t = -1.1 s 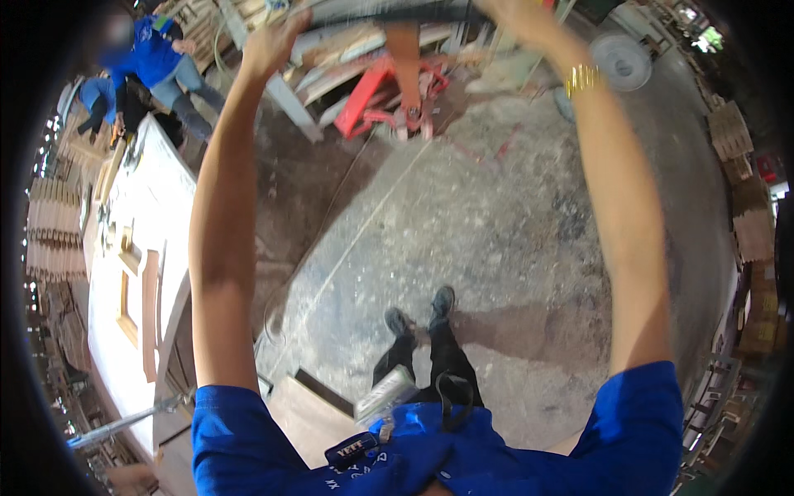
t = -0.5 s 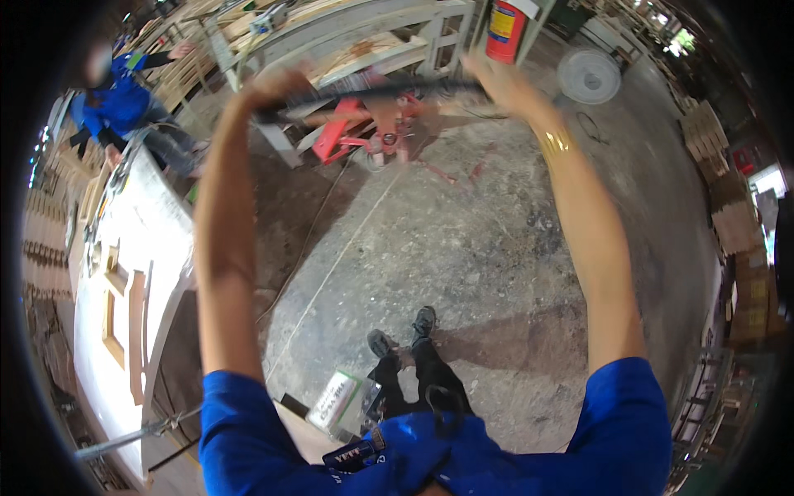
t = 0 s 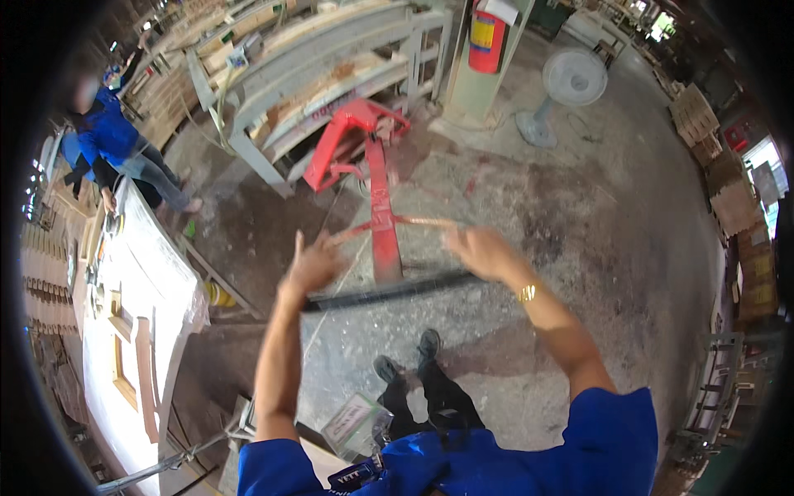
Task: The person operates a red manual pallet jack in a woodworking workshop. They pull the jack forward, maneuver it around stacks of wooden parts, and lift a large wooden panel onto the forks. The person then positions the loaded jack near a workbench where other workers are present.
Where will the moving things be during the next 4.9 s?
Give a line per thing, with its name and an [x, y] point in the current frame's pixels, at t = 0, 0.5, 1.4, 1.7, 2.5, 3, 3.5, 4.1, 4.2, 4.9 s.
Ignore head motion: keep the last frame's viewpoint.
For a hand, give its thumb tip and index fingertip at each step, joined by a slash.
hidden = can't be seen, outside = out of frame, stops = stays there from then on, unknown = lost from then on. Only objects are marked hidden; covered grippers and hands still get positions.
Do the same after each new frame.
red manual pallet jack: [370, 151] [361, 175] [268, 221] [270, 152] [285, 225] [291, 222] [295, 194] [294, 288] [298, 286] [324, 197]
gray rack loaded with wooden planks: [316, 77] [316, 77] [316, 77] [316, 77] [316, 77] [316, 77] [316, 77] [316, 77] [316, 77] [270, 65]
left hand: [337, 269]/[337, 245] [365, 321]/[354, 343] [244, 286]/[245, 285] [223, 252]/[215, 261] [239, 269]/[238, 269] [259, 319]/[254, 320] [236, 286]/[232, 296] [279, 358]/[272, 350] [285, 364]/[279, 361] [239, 325]/[232, 342]
right hand: [447, 246]/[449, 229] [440, 346]/[454, 322] [303, 341]/[319, 324] [280, 323]/[299, 309] [304, 325]/[317, 315] [346, 364]/[351, 352] [321, 343]/[336, 330] [354, 388]/[353, 367] [364, 391]/[362, 372] [383, 374]/[391, 354]

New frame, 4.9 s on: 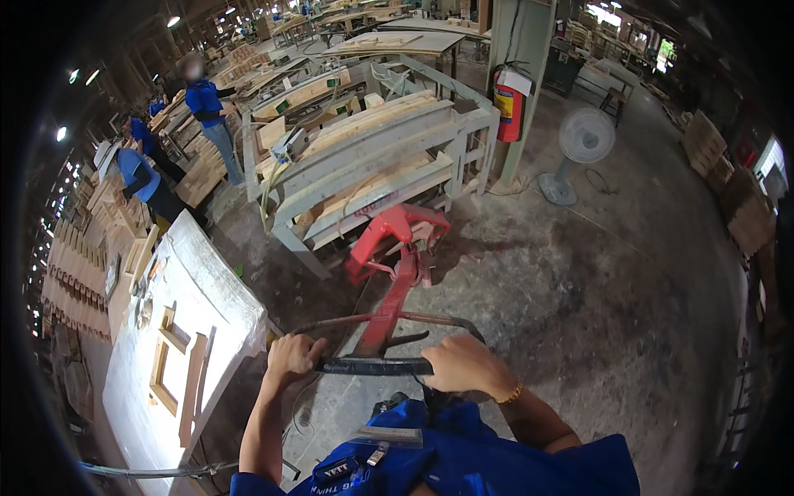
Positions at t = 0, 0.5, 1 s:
red manual pallet jack: [403, 252] [433, 312] [502, 238]
gray rack loaded with wooden planks: [366, 161] [403, 221] [485, 154]
left hand: [322, 340]/[310, 354] [367, 411]/[355, 417] [374, 362]/[382, 364]
right hand: [434, 373]/[439, 360] [463, 423]/[466, 411] [581, 318]/[577, 309]

